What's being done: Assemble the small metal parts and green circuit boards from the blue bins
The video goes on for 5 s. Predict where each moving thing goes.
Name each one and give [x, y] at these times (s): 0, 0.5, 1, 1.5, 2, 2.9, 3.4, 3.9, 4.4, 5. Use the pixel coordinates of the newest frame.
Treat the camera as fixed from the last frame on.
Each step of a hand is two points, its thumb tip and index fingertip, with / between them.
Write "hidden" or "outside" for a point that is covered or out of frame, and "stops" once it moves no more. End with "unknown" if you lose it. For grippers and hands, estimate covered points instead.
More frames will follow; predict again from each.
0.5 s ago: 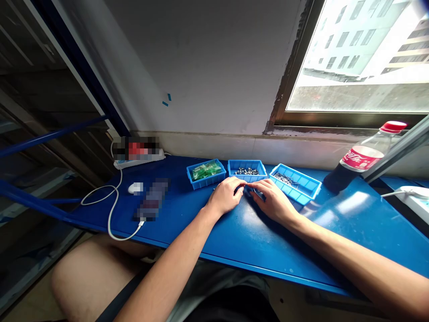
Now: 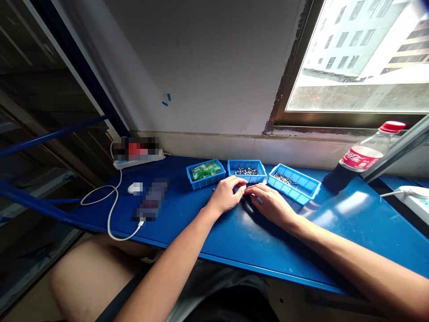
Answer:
left hand: [246, 188]/[249, 185] [247, 195]/[254, 184] [248, 187]/[250, 184] [252, 191]/[254, 181] [248, 188]/[252, 183] [247, 197]/[246, 193] [249, 187]/[248, 177] [250, 188]/[246, 187] stops
right hand: [253, 197]/[242, 194] [251, 193]/[250, 184] [251, 190]/[248, 184] [253, 187]/[254, 183] [250, 193]/[247, 188] [250, 194]/[253, 195] [249, 194]/[245, 195] [250, 192]/[246, 194] [250, 192]/[246, 193] [252, 190]/[250, 193]

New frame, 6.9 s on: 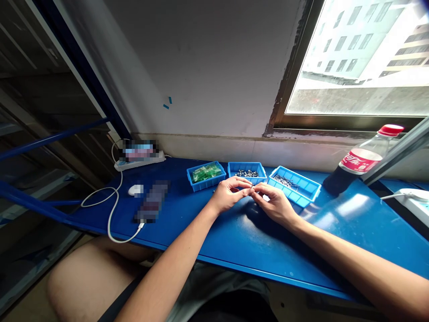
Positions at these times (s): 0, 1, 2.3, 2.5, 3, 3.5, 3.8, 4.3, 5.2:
left hand: [252, 192]/[252, 190] [257, 210]/[265, 209] [247, 194]/[250, 192] [247, 191]/[249, 177] [251, 193]/[255, 187] [247, 198]/[244, 194] [252, 196]/[247, 193] [251, 192]/[251, 189] [252, 191]/[253, 189]
right hand: [252, 194]/[249, 196] [260, 186]/[255, 183] [253, 195]/[250, 194] [253, 198]/[247, 183] [252, 196]/[249, 191] [251, 195]/[252, 198] [254, 194]/[256, 199] [252, 195]/[248, 196] [251, 196]/[244, 196]

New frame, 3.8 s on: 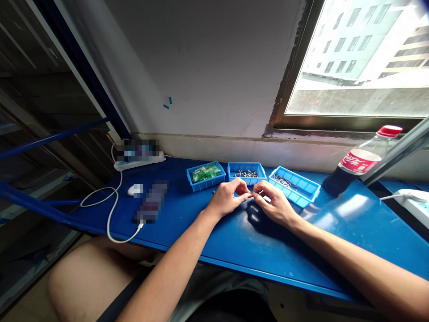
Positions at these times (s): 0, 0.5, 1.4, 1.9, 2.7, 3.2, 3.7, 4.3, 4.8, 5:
left hand: [251, 196]/[247, 193] [250, 192]/[251, 190] [251, 191]/[253, 190] [252, 191]/[255, 188] [252, 191]/[248, 190] [252, 193]/[255, 189] [245, 193]/[249, 188] [241, 195]/[247, 194] [247, 191]/[248, 188] [249, 191]/[252, 186]
right hand: [254, 194]/[256, 199] [251, 195]/[248, 197] [251, 196]/[244, 196] [252, 194]/[249, 196] [251, 197]/[244, 195] [252, 195]/[250, 201] [274, 175]/[266, 178] [258, 187]/[253, 190] [253, 192]/[252, 192] [254, 192]/[253, 191]

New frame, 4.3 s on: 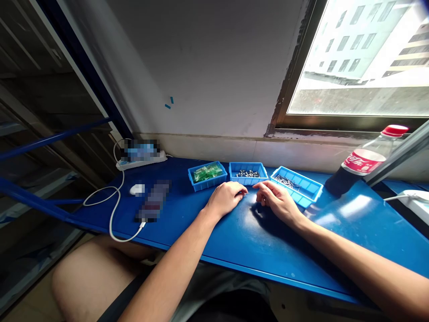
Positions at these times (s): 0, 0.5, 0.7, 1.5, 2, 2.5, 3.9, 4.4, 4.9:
left hand: [243, 195]/[249, 194] [249, 191]/[249, 188] [250, 191]/[254, 186] [250, 199]/[246, 195] [252, 191]/[250, 188] [250, 190]/[246, 189] [253, 192]/[246, 192] [254, 191]/[255, 186] [226, 170]/[231, 173]
right hand: [260, 186]/[254, 190] [255, 192]/[253, 192] [255, 191]/[254, 191] [253, 195]/[252, 197] [253, 194]/[251, 196] [253, 195]/[249, 195] [251, 196]/[248, 196] [253, 194]/[250, 197] [255, 191]/[251, 193]

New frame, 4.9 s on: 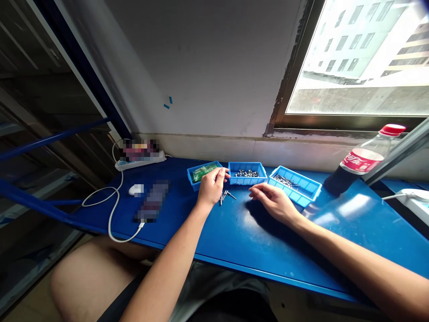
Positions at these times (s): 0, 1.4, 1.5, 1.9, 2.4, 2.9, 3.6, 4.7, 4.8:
left hand: [225, 170]/[231, 172] [246, 197]/[247, 196] [245, 197]/[246, 196] [241, 197]/[245, 196] [244, 192]/[247, 190] [246, 190]/[249, 188] [250, 194]/[241, 189] [248, 191]/[242, 190] [247, 190]/[241, 191]
right hand: [254, 190]/[251, 193] [251, 197]/[245, 195] [252, 197]/[246, 196] [251, 197]/[246, 197] [254, 194]/[251, 194] [251, 200]/[246, 198] [252, 193]/[250, 195] [250, 197]/[244, 195] [250, 196]/[244, 195]

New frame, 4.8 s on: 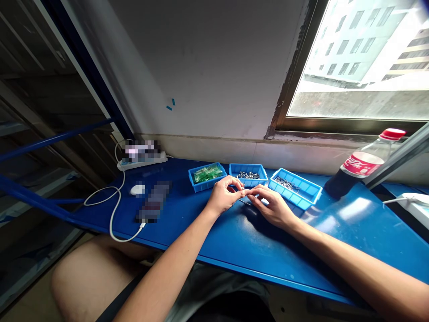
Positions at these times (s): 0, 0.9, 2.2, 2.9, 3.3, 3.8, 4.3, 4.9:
small metal screw: hidden hidden [248, 203] [251, 193] [249, 193] [246, 199] [248, 193] [247, 191]
left hand: [248, 192]/[242, 192] [251, 193]/[252, 192] [244, 203]/[249, 204] [250, 195]/[254, 194] [246, 195]/[249, 194] [245, 200]/[245, 200] [250, 195]/[245, 183] [251, 193]/[242, 193]
right hand: [251, 198]/[245, 197] [252, 197]/[250, 197] [262, 185]/[256, 190] [253, 195]/[253, 194] [252, 196]/[251, 194] [250, 200]/[247, 199] [250, 198]/[249, 199] [250, 198]/[246, 197]

